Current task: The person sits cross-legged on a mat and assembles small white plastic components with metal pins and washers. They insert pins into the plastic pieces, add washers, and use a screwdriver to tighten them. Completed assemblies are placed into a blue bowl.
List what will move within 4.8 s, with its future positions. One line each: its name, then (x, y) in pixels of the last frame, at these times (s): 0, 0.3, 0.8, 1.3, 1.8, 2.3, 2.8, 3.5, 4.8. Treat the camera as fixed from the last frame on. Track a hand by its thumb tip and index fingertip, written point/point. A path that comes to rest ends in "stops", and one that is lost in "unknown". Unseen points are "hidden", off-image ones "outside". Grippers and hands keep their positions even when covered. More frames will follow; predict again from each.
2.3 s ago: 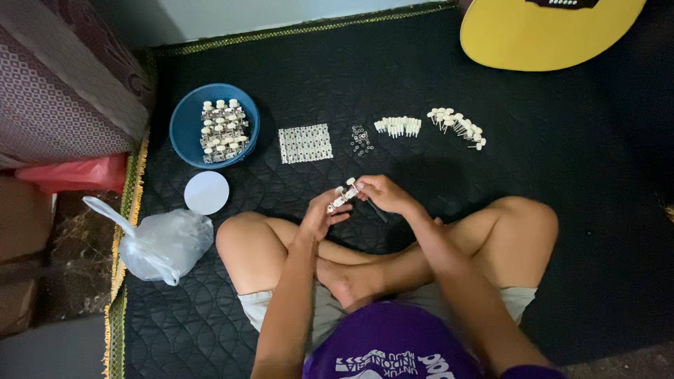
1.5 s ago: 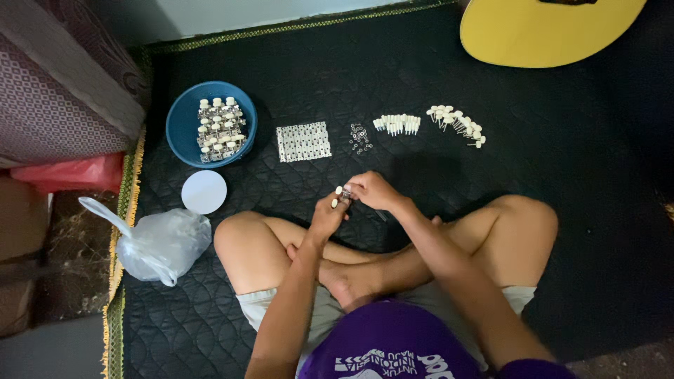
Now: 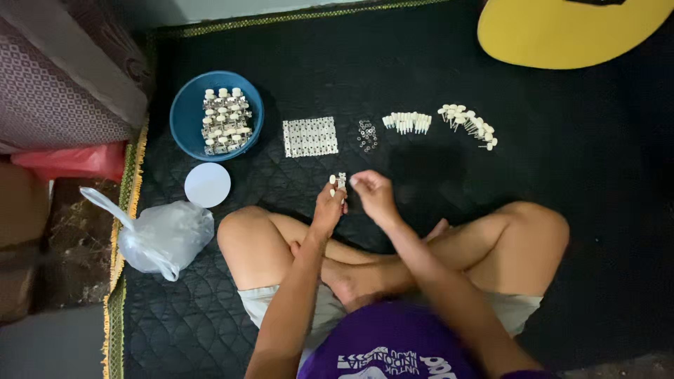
black-handled screwdriver: (383, 212) (383, 212) (383, 212) (380, 206) (376, 201) (372, 196) (371, 186) (364, 193) (365, 197)
left hand: (345, 189)/(347, 191) (343, 191)/(347, 191) (341, 193)/(343, 183) (343, 194)/(346, 190) (345, 193)/(351, 195) (343, 195)/(347, 193) (342, 192)/(345, 188) (342, 190)/(347, 189) (342, 191)/(337, 181)
right hand: (352, 181)/(351, 176) (344, 187)/(343, 184) (344, 187)/(343, 185) (345, 184)/(345, 184) (346, 184)/(346, 184) (365, 193)/(372, 184) (378, 192)/(373, 179) (369, 196)/(363, 188) (365, 195)/(365, 191)

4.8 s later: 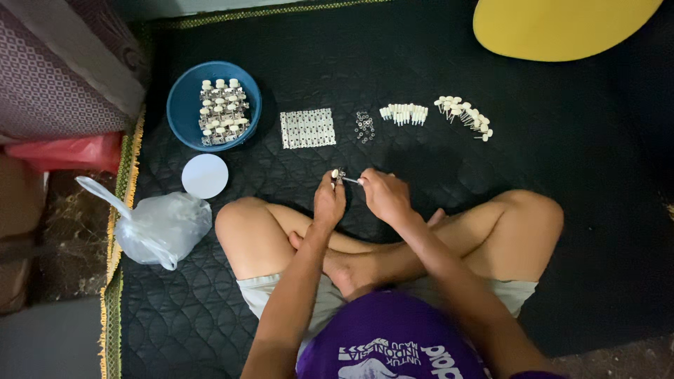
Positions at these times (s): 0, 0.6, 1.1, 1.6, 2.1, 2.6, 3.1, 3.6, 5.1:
right hand: (363, 184)/(362, 180) (367, 197)/(369, 186) (371, 191)/(368, 190) (369, 191)/(364, 189) (365, 196)/(367, 187) (370, 191)/(366, 191) (368, 190)/(367, 189) (367, 196)/(366, 187) (365, 195)/(363, 187)

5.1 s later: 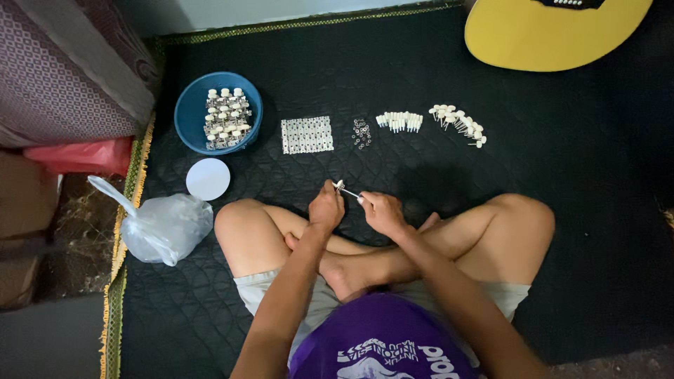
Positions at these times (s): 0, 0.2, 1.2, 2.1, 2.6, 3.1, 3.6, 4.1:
left hand: (338, 195)/(332, 186) (339, 195)/(331, 184) (352, 194)/(354, 199) (343, 185)/(334, 175) (342, 186)/(336, 168) (339, 186)/(335, 171) (343, 187)/(340, 172) (341, 184)/(340, 170)
right hand: (360, 199)/(359, 191) (362, 199)/(360, 194) (364, 188)/(359, 183) (361, 190)/(358, 189) (351, 199)/(348, 193) (348, 206)/(347, 207) (354, 201)/(351, 201) (350, 199)/(351, 205)

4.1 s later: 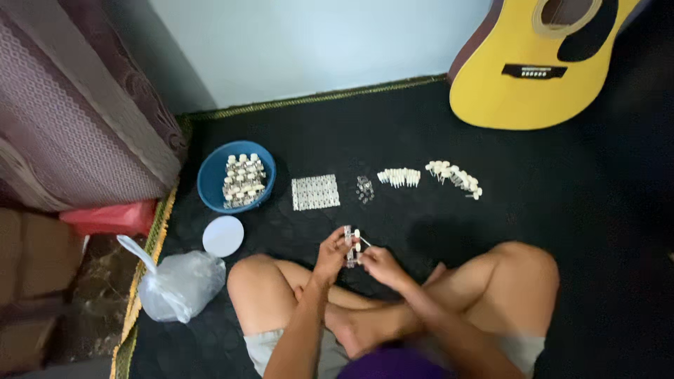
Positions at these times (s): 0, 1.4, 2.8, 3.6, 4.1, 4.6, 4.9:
right hand: (360, 255)/(361, 261) (355, 260)/(362, 265) (353, 266)/(352, 258) (359, 256)/(363, 270) (357, 257)/(361, 267) (357, 256)/(359, 261) (363, 251)/(361, 244)

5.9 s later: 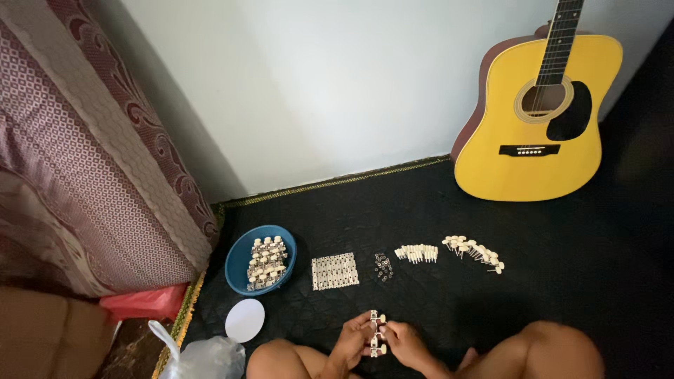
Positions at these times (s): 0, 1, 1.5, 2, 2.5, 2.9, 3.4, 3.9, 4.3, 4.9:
guitar tuner assembly with three white knobs: (377, 333) (376, 332) (380, 337) (381, 336) (380, 335) (368, 321) (365, 324) (372, 315) (312, 263) (277, 261)
black-handled screwdriver: hidden hidden hidden hidden hidden hidden (392, 327) (402, 330) (410, 332) (410, 332)
left hand: (377, 323)/(381, 316) (376, 321)/(382, 316) (381, 329)/(386, 320) (379, 325)/(385, 319) (376, 322)/(380, 313) (360, 313)/(356, 301) (362, 307)/(356, 307) (352, 302)/(352, 297) (349, 300)/(361, 300) (352, 298)/(362, 297)
right hand: (382, 327)/(389, 339) (380, 327)/(387, 337) (387, 324)/(388, 326) (385, 325)/(384, 320) (386, 319)/(387, 334) (374, 338)/(375, 327) (376, 336)/(373, 336) (381, 323)/(379, 322) (314, 261)/(311, 259) (275, 255)/(273, 255)

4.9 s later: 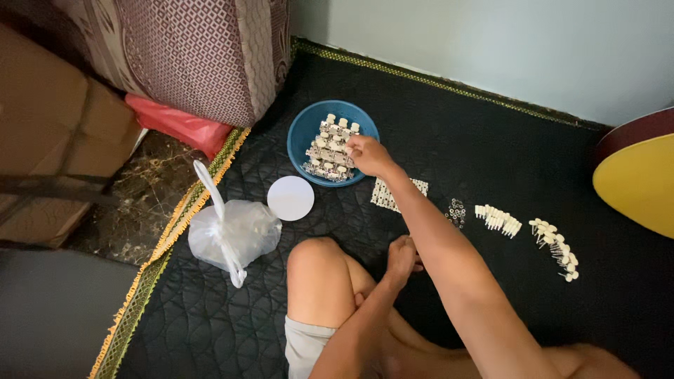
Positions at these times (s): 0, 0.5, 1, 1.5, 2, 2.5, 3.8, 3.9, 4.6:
narrow metal tuner plate: (423, 197) (423, 197) (423, 197) (423, 197) (428, 208) (425, 248) (429, 273) (431, 275) (422, 272)
left hand: (412, 239)/(420, 242) (409, 242)/(417, 241) (406, 243)/(413, 243) (405, 237)/(410, 246) (401, 241)/(407, 251) (413, 240)/(414, 242) (434, 280)/(431, 286) (434, 284)/(439, 286) (433, 275)/(433, 279)
right hand: (350, 151)/(345, 148) (345, 158)/(344, 157) (337, 162)/(341, 150) (427, 201)/(429, 184) (420, 227)/(436, 194) (429, 250)/(436, 231) (603, 290)/(597, 288) (603, 304)/(593, 299) (593, 300)/(588, 296)

